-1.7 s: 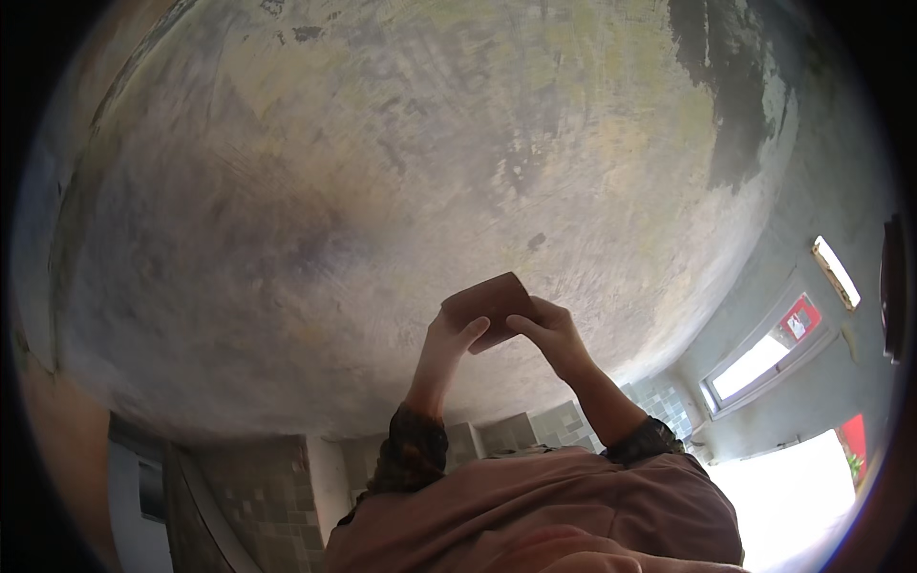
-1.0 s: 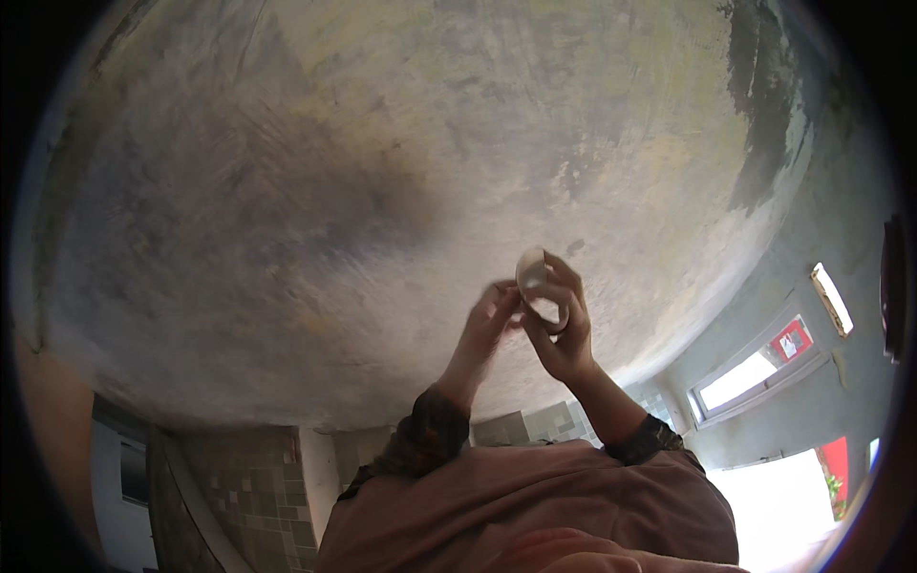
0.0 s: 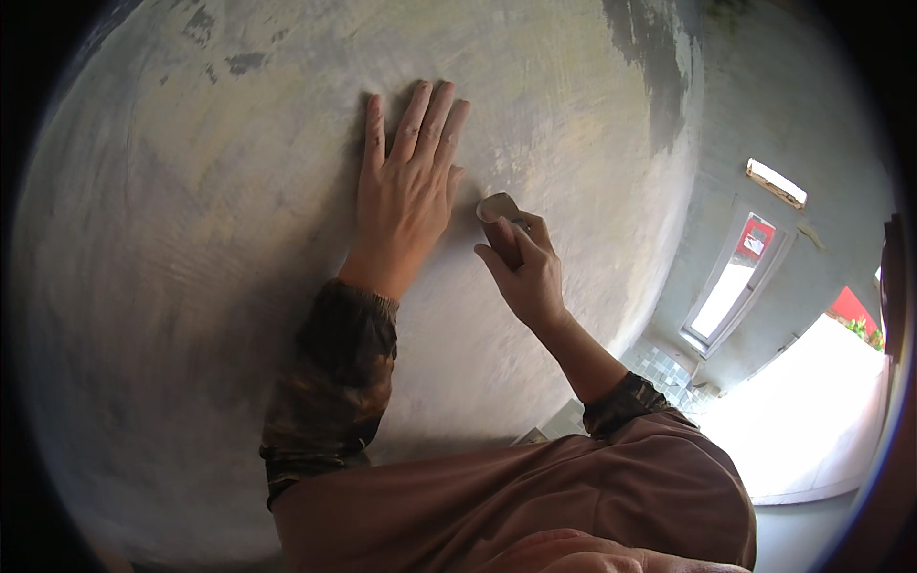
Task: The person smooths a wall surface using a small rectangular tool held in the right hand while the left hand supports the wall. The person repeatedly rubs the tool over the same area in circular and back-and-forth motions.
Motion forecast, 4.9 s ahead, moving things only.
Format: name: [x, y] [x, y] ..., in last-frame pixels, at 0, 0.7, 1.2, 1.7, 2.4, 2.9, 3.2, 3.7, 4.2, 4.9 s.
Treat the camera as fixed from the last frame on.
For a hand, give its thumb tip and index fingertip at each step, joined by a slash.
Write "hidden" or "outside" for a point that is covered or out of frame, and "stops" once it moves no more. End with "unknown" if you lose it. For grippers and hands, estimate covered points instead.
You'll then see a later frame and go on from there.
brown folded sandpaper: [500, 226] [532, 103] [531, 92] [532, 81] [539, 64] [538, 58] [537, 53] [548, 78] [549, 69] [553, 72]
left hand: [461, 168]/[466, 106] [487, 42]/outside [485, 33]/outside [490, 26]/outside [493, 15]/outside [488, 14]/outside unknown
right hand: [479, 251]/[492, 221] [521, 114]/[520, 102] [517, 97]/[522, 82] [521, 91]/[520, 81] [529, 77]/[531, 61] [524, 74]/[531, 64] [527, 79]/[534, 58] [537, 76]/[534, 60] [540, 75]/[537, 60] [546, 78]/[545, 70]

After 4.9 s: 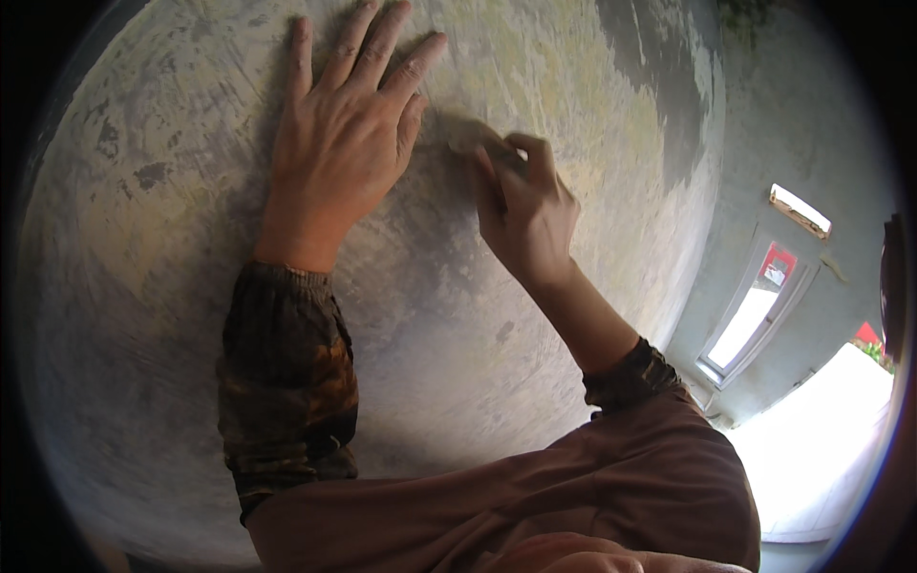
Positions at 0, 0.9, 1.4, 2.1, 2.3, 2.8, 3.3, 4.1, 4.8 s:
brown folded sandpaper: [487, 149] [541, 189] [510, 144] [504, 165] [502, 136] [491, 166] [485, 122] [472, 109] [485, 91]
left hand: [412, 91]/[445, 34] [427, 170]/[475, 142] [413, 129]/[456, 102] [405, 116]/[453, 91] [404, 111]/[455, 85] [396, 100]/[450, 68] [396, 90]/[450, 57] [384, 95]/[435, 43] [385, 92]/[425, 28]
right hand: [477, 158]/[478, 147] [528, 202]/[535, 190] [494, 161]/[496, 151] [490, 161]/[489, 144] [493, 156]/[492, 139] [475, 164]/[471, 148] [463, 148]/[474, 129] [457, 142]/[467, 123] [466, 100]/[466, 72]

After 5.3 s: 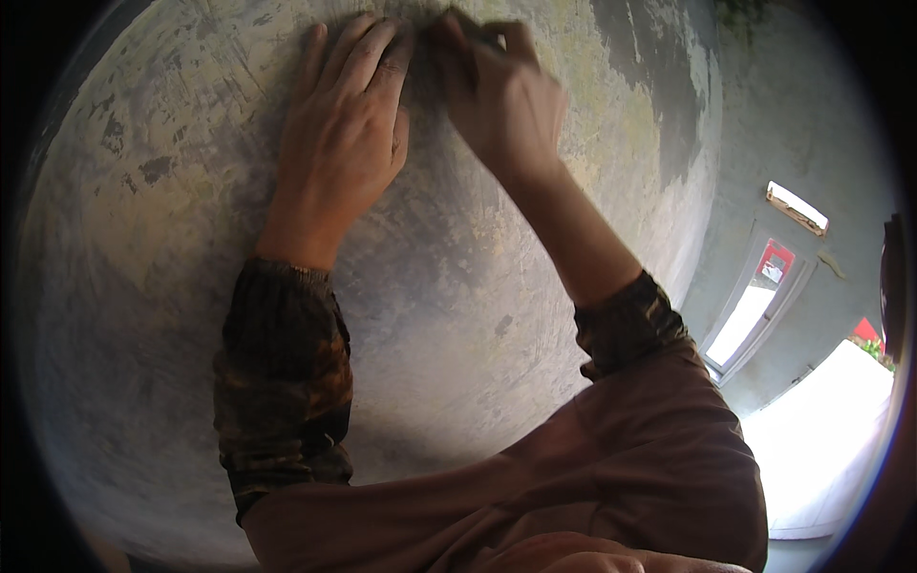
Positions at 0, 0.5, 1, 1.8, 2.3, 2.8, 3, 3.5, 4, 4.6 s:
brown folded sandpaper: [468, 36] [466, 3] [508, 173] [500, 81] [504, 103] [506, 98] [497, 66] [523, 108] [526, 126] [552, 195]
left hand: [377, 95]/[411, 36] [380, 93]/[409, 33] [419, 148]/[471, 123] [398, 114]/[437, 91] [398, 107]/[437, 78] [403, 102]/[439, 76] [396, 107]/[434, 76] [404, 99]/[445, 71] unknown
right hand: [437, 32]/[445, 11] [442, 33]/outside [501, 189]/[502, 178] [493, 105]/[484, 83] [483, 105]/[488, 82] [490, 108]/[490, 93] [480, 85]/[481, 62] [508, 116]/[512, 97] [508, 123]/[513, 102] [537, 209]/[538, 193]

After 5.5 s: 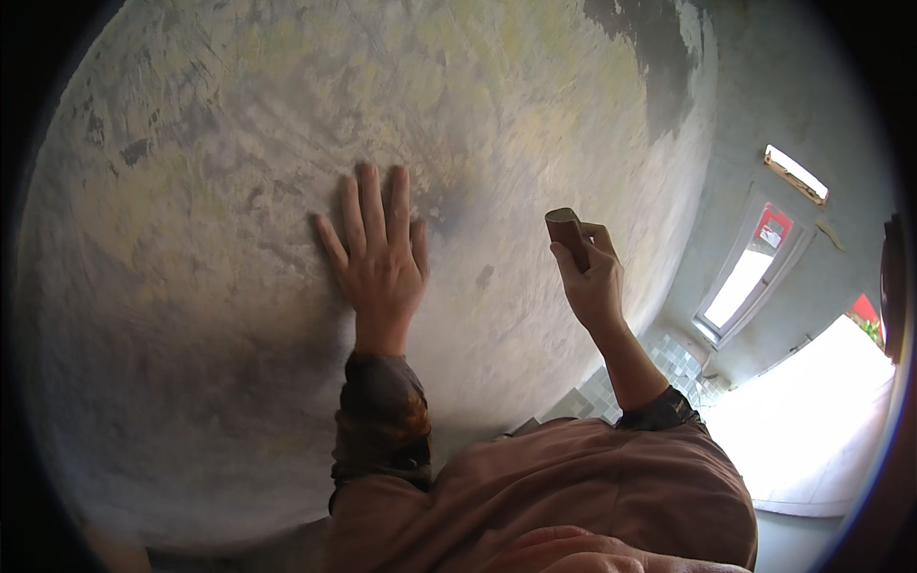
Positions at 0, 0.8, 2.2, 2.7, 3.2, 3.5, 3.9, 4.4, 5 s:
brown folded sandpaper: [567, 235] [501, 241] [490, 202] [496, 233] [492, 206] [491, 220] [487, 221] [482, 210] [481, 198]
left hand: [419, 222]/[395, 170] [427, 338]/[367, 299] [402, 367]/[372, 335] [441, 258]/[433, 208] [454, 257]/[439, 207] [457, 255]/[433, 206] [458, 261]/[424, 214] [464, 268]/[423, 222] [468, 271]/[432, 224]
right hand: [556, 245]/[557, 241] [490, 243]/[494, 225] [483, 224]/[490, 209] [486, 224]/[485, 205] [488, 224]/[493, 204] [489, 223]/[491, 199] [474, 234]/[477, 201] [473, 236]/[475, 203] [473, 226]/[477, 189]

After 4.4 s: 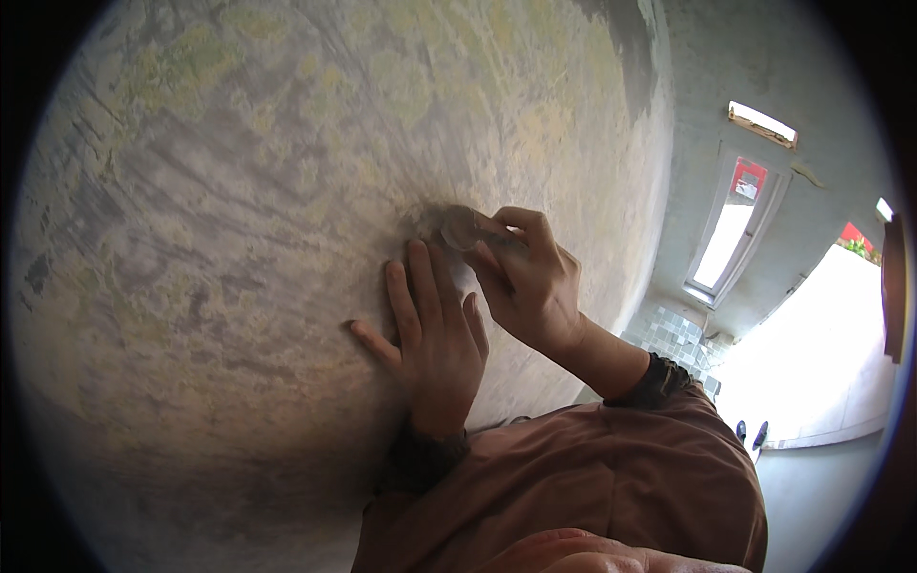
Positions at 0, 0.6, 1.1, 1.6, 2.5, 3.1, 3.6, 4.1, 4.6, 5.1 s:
brown folded sandpaper: [476, 233] [474, 223] [477, 232] [475, 231] [505, 221] [522, 221] [515, 199] [518, 224] [516, 184] [518, 189]
left hand: [468, 292]/[421, 254] [472, 294]/[430, 255] [477, 294]/[426, 252] [476, 293]/[431, 252] [479, 294]/[457, 243] unknown
right hand: [471, 259]/[469, 228] [471, 251]/[469, 216] [476, 252]/[471, 217] [473, 250]/[469, 221] [506, 248]/[508, 224] [512, 240]/[513, 219] [512, 229]/[517, 209] [508, 227]/[512, 204] [512, 218]/[503, 196] [513, 211]/[515, 192]

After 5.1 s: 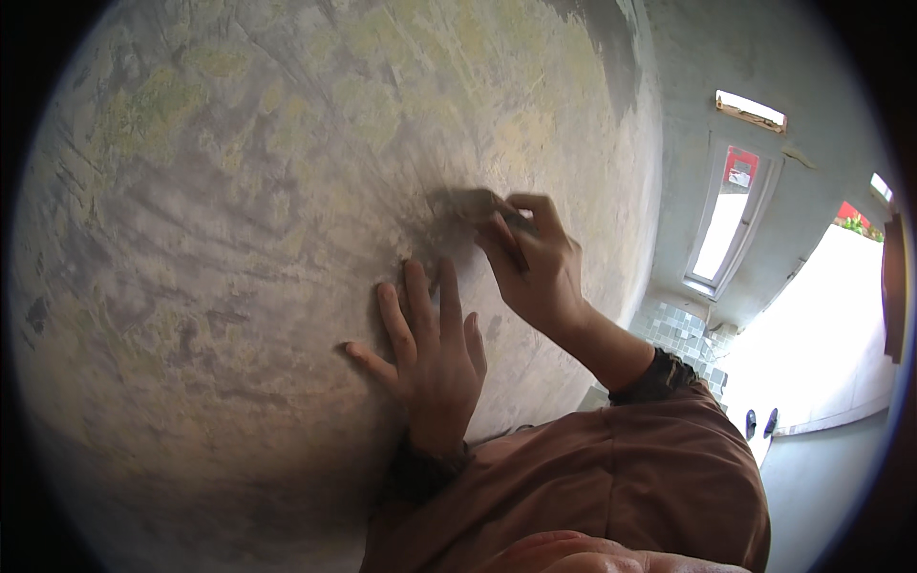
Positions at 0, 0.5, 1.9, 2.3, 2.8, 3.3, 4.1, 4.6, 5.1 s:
brown folded sandpaper: [489, 213] [500, 231] [514, 210] [517, 205] [522, 161] [524, 142] [521, 153] [508, 171] [509, 140]
right hand: [484, 236]/[485, 216] [492, 231]/[479, 208] [500, 204]/[495, 188] [503, 200]/[497, 185] [512, 179]/[505, 165] [511, 171]/[512, 153] [514, 171]/[502, 154] [501, 170]/[491, 159] [505, 149]/[497, 133]

